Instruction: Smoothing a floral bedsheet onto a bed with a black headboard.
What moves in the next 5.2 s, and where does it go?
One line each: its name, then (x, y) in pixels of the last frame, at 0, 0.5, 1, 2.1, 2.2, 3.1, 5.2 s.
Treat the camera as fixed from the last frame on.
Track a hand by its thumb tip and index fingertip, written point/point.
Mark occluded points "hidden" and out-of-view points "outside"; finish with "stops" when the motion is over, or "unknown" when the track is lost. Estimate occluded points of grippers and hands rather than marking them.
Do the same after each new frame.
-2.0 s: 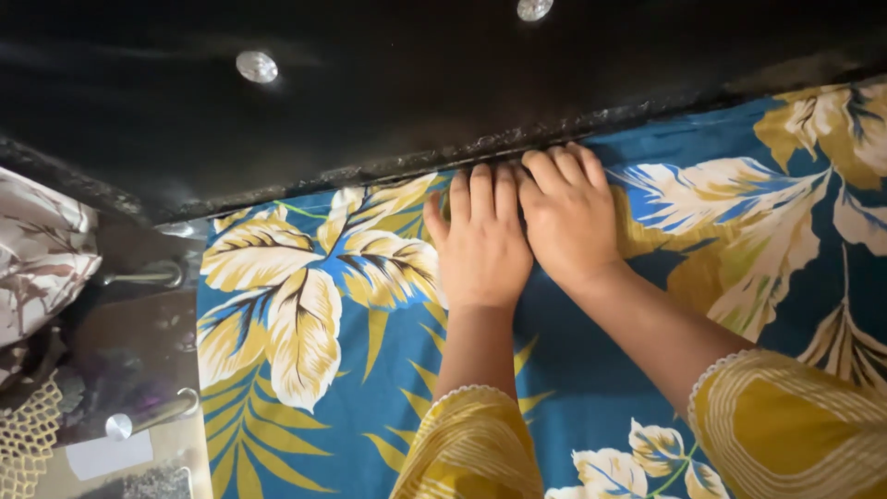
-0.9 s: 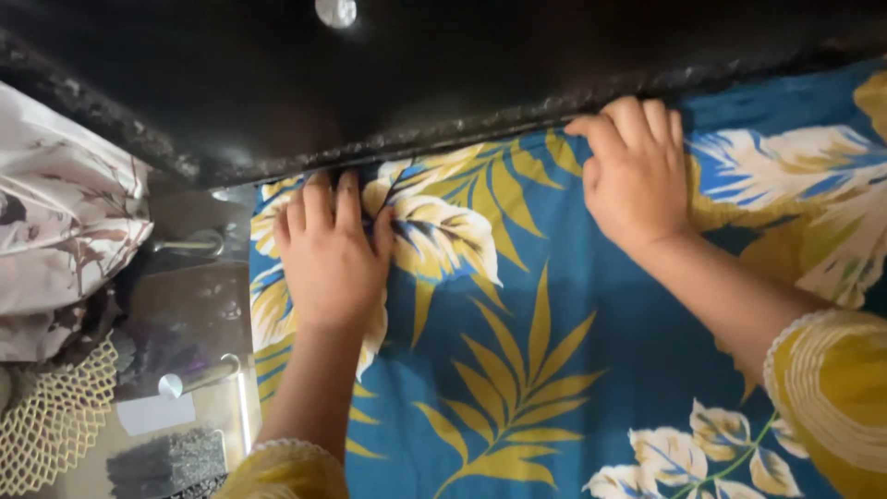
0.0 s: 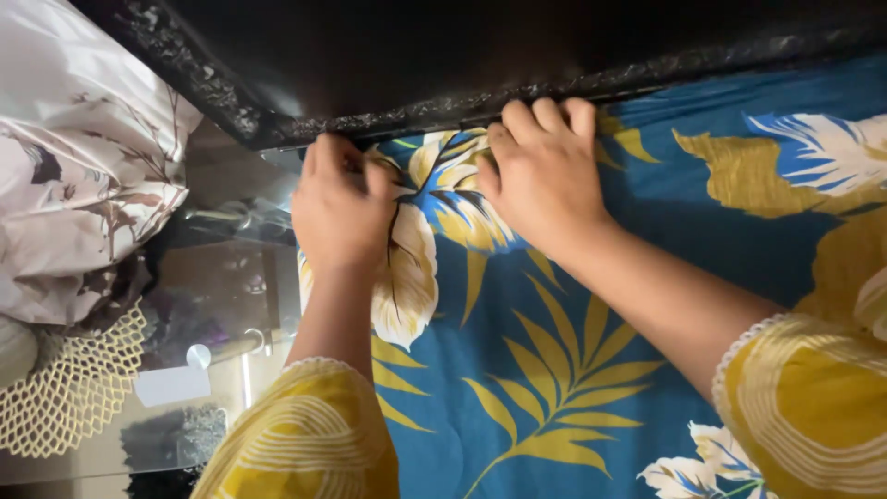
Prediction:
blue floral bedsheet: (589, 305) (642, 251) (607, 291) (600, 302) (591, 310) (610, 279) (543, 334)
left hand: (377, 170)/(355, 160) (473, 170)/(469, 140) (516, 170)/(483, 120) (531, 167)/(495, 106) (530, 162)/(493, 103) (520, 160)/(491, 100) (513, 164)/(479, 109)
right hand: (479, 161)/(496, 138) (483, 164)/(485, 131) (574, 175)/(578, 118) (587, 172)/(594, 119) (595, 173)/(594, 126) (579, 163)/(591, 111) (607, 158)/(624, 160)

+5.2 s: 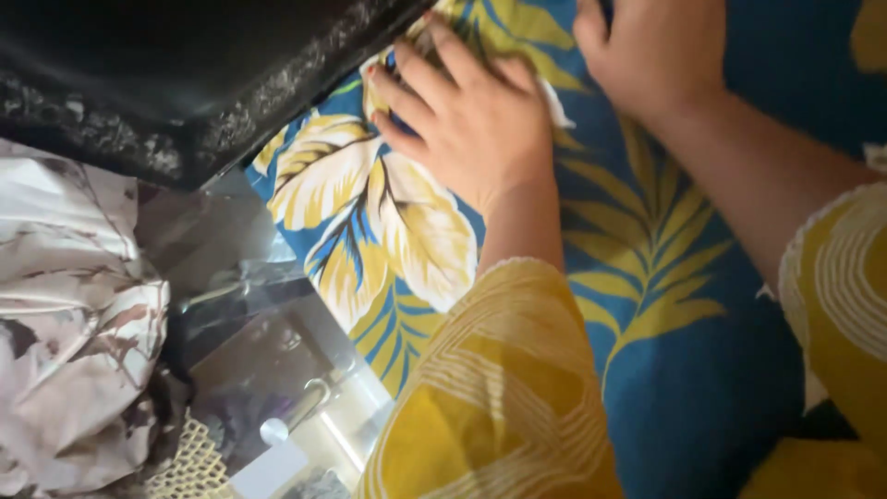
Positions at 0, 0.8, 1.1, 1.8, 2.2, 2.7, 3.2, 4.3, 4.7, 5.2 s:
blue floral bedsheet: (610, 229) (573, 229) (568, 250) (557, 297) (569, 253) (554, 255) (543, 236) (545, 257) (535, 283) (554, 269)
left hand: (488, 66)/(421, 27) (505, 78)/(424, 33) (485, 112)/(416, 53) (474, 209)/(463, 130) (383, 197)/(352, 125) (412, 180)/(379, 103) (352, 230)/(289, 167) (328, 157)/(354, 167) (311, 199)/(315, 185) (547, 252)/(547, 168)
right hand: (579, 8)/(598, 2) (614, 23)/outside (598, 44)/outside (538, 119)/(565, 57) (398, 156)/(399, 87) (516, 130)/(536, 76) (372, 138)/(354, 82) (330, 135)/(328, 115) (573, 140)/(574, 119) (296, 297)/(282, 238)

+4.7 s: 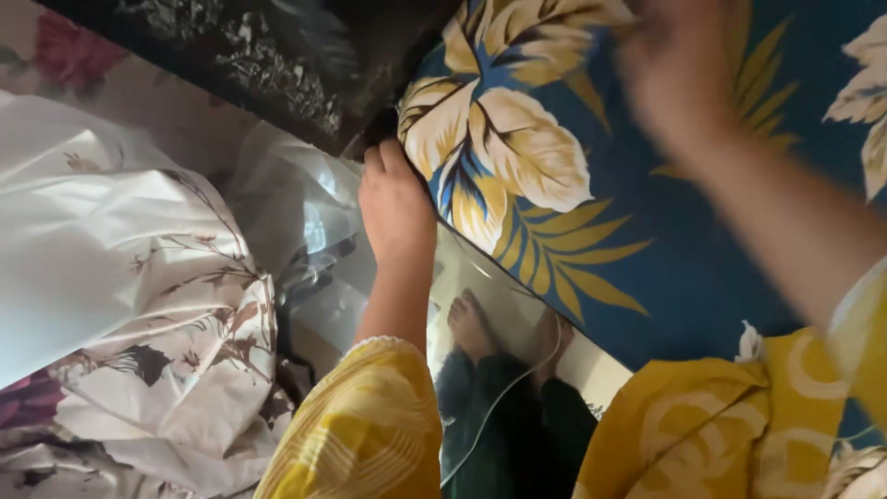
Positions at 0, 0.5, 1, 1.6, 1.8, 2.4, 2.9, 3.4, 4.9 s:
blue floral bedsheet: (638, 180) (694, 147) (709, 210) (750, 272) (758, 271) (737, 283) (679, 290) (650, 273) (763, 287)
left hand: (400, 168)/(398, 154) (657, 144)/(648, 68) (658, 149)/(671, 101) (633, 318)/(652, 243) (649, 316)/(671, 242) (625, 313)/(636, 252) (579, 266)/(571, 273) (578, 315)/(552, 266) (741, 339)/(772, 282)
right hand: (638, 45)/(636, 25) (451, 247)/(434, 194) (732, 154)/(788, 101) (650, 320)/(675, 272) (656, 324)/(686, 278) (649, 362)/(699, 322) (642, 374)/(633, 352) (678, 363)/(673, 335) outside

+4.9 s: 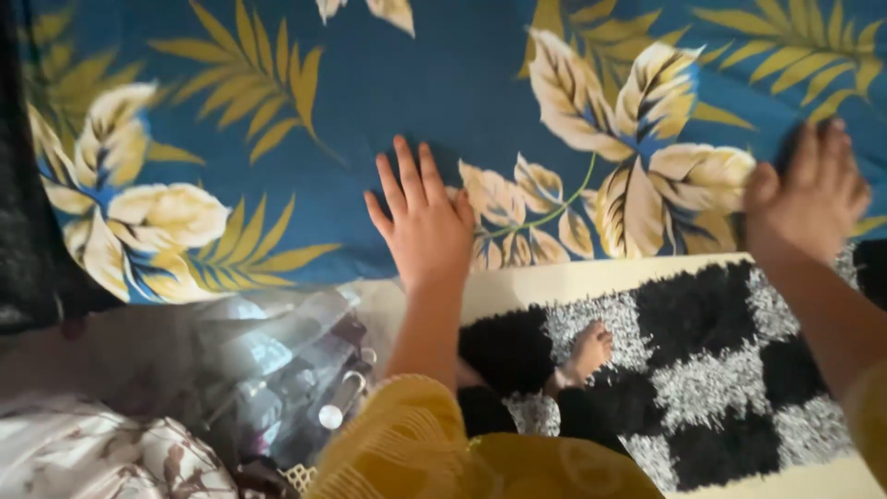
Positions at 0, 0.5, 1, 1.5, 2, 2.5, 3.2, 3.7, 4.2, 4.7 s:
blue floral bedsheet: (457, 139) (470, 112) (568, 14) outside outside outside outside outside outside outside
left hand: (464, 189)/(424, 139) (579, 87)/(561, 39) (587, 105)/(563, 62) (605, 15)/outside outside outside outside outside (763, 4)/outside (789, 16)/outside
right hand: (756, 171)/(806, 126) (629, 75)/(639, 14) (683, 92)/(702, 26) outside outside outside outside outside outside unknown

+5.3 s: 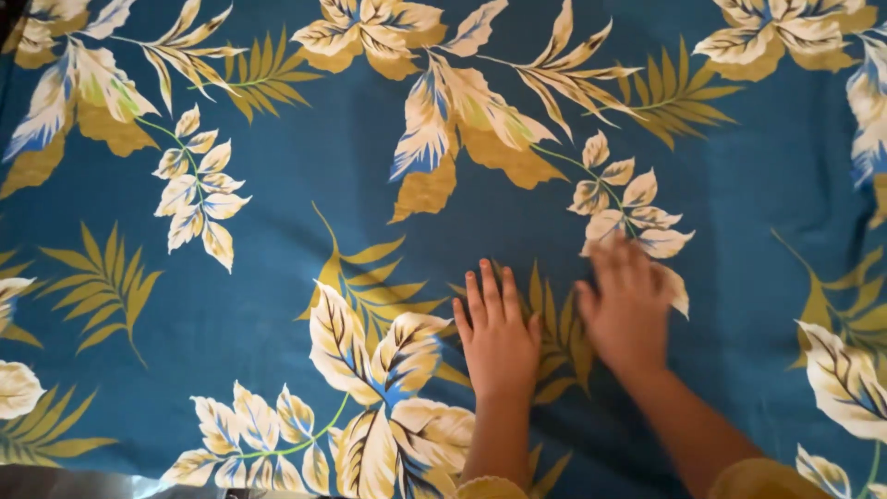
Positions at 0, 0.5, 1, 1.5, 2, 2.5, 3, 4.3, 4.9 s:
blue floral bedsheet: (443, 236) (437, 260) (446, 296) (439, 303) (439, 332) (447, 344) (440, 377) (454, 331) (452, 331)
left hand: (535, 315)/(502, 269) (529, 333)/(516, 285) (525, 448)/(520, 378) (514, 390)/(492, 339) (483, 384)/(440, 347) (388, 461)/(323, 463) (486, 473)/(436, 441) (438, 456)/(428, 458) (454, 477)/(428, 427)
right hand: (580, 285)/(595, 244) (655, 293)/(697, 252) (566, 404)/(557, 355) (547, 373)/(537, 326) (504, 392)/(508, 345) (536, 437)/(523, 406) (521, 489)/(513, 438) (605, 441)/(589, 432) (611, 457)/(601, 433)

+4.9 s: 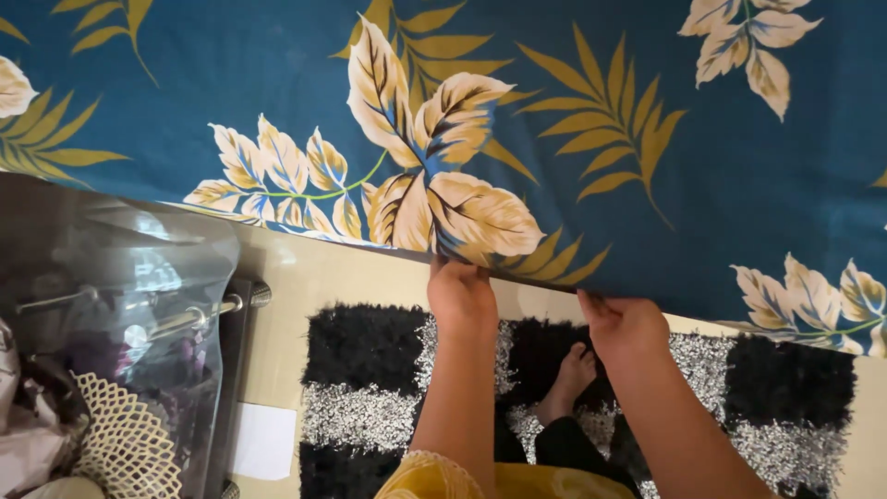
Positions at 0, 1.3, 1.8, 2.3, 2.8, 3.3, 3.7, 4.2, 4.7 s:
blue floral bedsheet: (485, 139) (419, 135) (415, 141) (416, 98) (449, 69) (505, 37) (567, 60) (636, 102) (713, 106)
left hand: (469, 268)/(446, 227) (359, 236)/(345, 197) (355, 235)/(344, 208) (400, 169)/(345, 128) (503, 219)/(463, 166) (550, 228)/(518, 174) (638, 231)/(612, 171) (809, 218)/(803, 154) (824, 203)/(820, 133)
right hand: (616, 290)/(610, 271) (437, 241)/(433, 225) (450, 259)/(443, 230) (448, 146)/(441, 125) (649, 219)/(685, 176) (690, 230)/(732, 185) (692, 207)/(727, 161) outside (868, 201)/outside

